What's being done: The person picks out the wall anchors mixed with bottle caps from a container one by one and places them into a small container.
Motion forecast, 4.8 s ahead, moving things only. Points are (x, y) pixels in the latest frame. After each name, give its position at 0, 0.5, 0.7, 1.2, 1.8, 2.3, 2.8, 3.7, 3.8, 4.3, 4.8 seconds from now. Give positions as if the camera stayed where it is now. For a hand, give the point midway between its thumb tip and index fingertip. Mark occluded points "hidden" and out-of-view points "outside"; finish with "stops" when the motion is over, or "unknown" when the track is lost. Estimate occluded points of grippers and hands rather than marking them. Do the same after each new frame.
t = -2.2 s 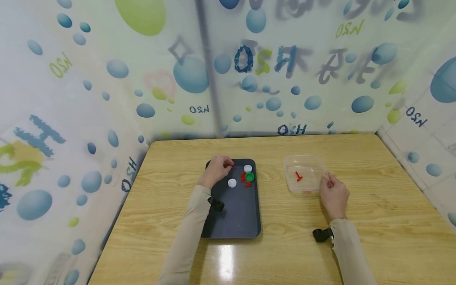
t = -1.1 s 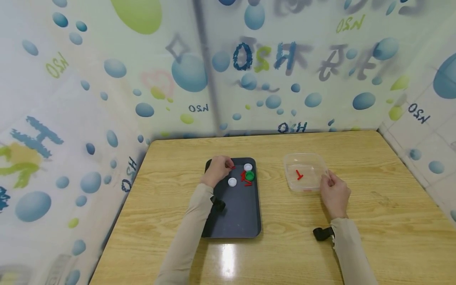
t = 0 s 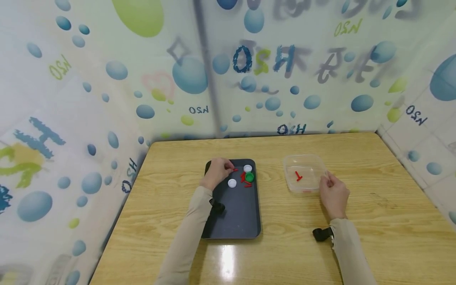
red wall anchor: (236, 169) (240, 166) (245, 163) (256, 160) (273, 162) (284, 166) (293, 171) (305, 176) (306, 177) (297, 174) (297, 174)
left hand: (230, 170) (234, 166) (238, 164) (251, 161) (268, 161) (279, 166) (288, 170) (299, 175) (300, 176) (297, 172) (285, 167)

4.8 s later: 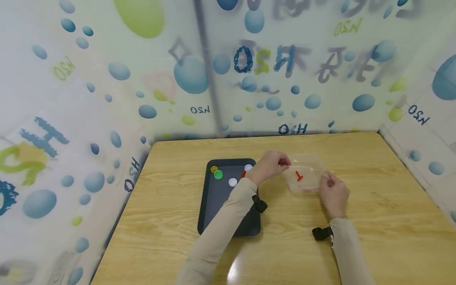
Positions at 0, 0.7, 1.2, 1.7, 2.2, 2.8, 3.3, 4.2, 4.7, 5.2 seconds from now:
red wall anchor: (243, 174) (243, 174) (243, 174) (243, 174) (243, 174) (243, 175) (243, 174) (246, 166) (254, 163) (266, 159)
left hand: (285, 166) (261, 163) (250, 162) (243, 166) (240, 172) (240, 173) (239, 173) (241, 166) (249, 161) (261, 159)

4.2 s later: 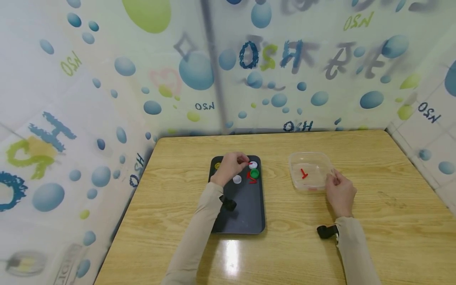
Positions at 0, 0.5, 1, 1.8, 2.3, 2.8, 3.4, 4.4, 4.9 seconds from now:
red wall anchor: (251, 163) (258, 160) (271, 157) (291, 162) (302, 165) (312, 167) (307, 184) stops
left hand: (245, 163) (253, 159) (266, 156) (286, 161) (297, 164) (307, 165) (306, 167) (285, 161) (275, 160)

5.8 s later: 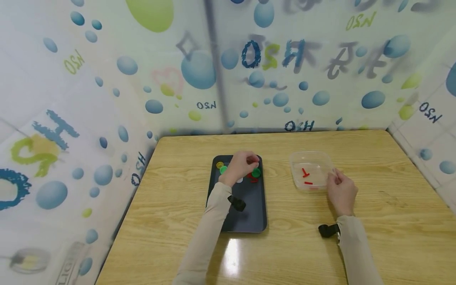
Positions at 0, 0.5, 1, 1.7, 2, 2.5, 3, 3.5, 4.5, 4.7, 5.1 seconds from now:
red wall anchor: (250, 177) (250, 177) (250, 177) (250, 172) (249, 172) (249, 172) (249, 171) (251, 166) (269, 159) (273, 160) (283, 161)
left hand: (255, 163) (248, 170) (247, 173) (245, 172) (244, 171) (243, 171) (243, 171) (244, 166) (264, 159) (267, 159) (277, 160)

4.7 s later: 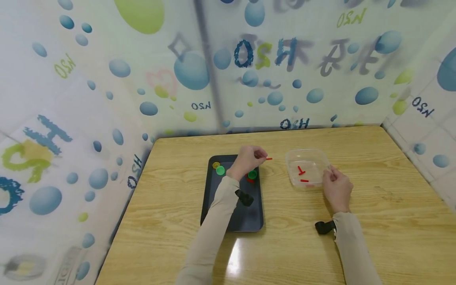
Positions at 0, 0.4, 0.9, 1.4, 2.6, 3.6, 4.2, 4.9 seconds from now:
red wall anchor: (269, 159) (278, 159) (290, 162) (299, 165) (301, 177) stops
left hand: (263, 158) (272, 159) (283, 161) (292, 164) (305, 166) (270, 157) (253, 159) (243, 165)

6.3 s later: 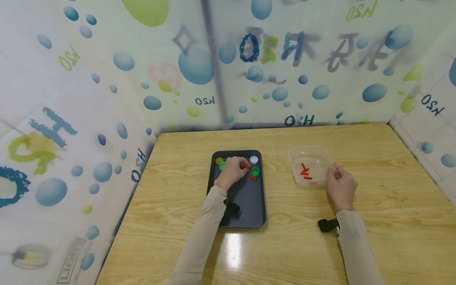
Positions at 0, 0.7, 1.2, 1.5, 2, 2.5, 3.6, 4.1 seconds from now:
red wall anchor: (249, 169) (249, 164) (252, 159) (254, 159) (261, 158) (269, 158) (289, 161) (296, 162)
left hand: (246, 169) (243, 164) (246, 159) (249, 159) (256, 158) (263, 158) (283, 160) (290, 162)

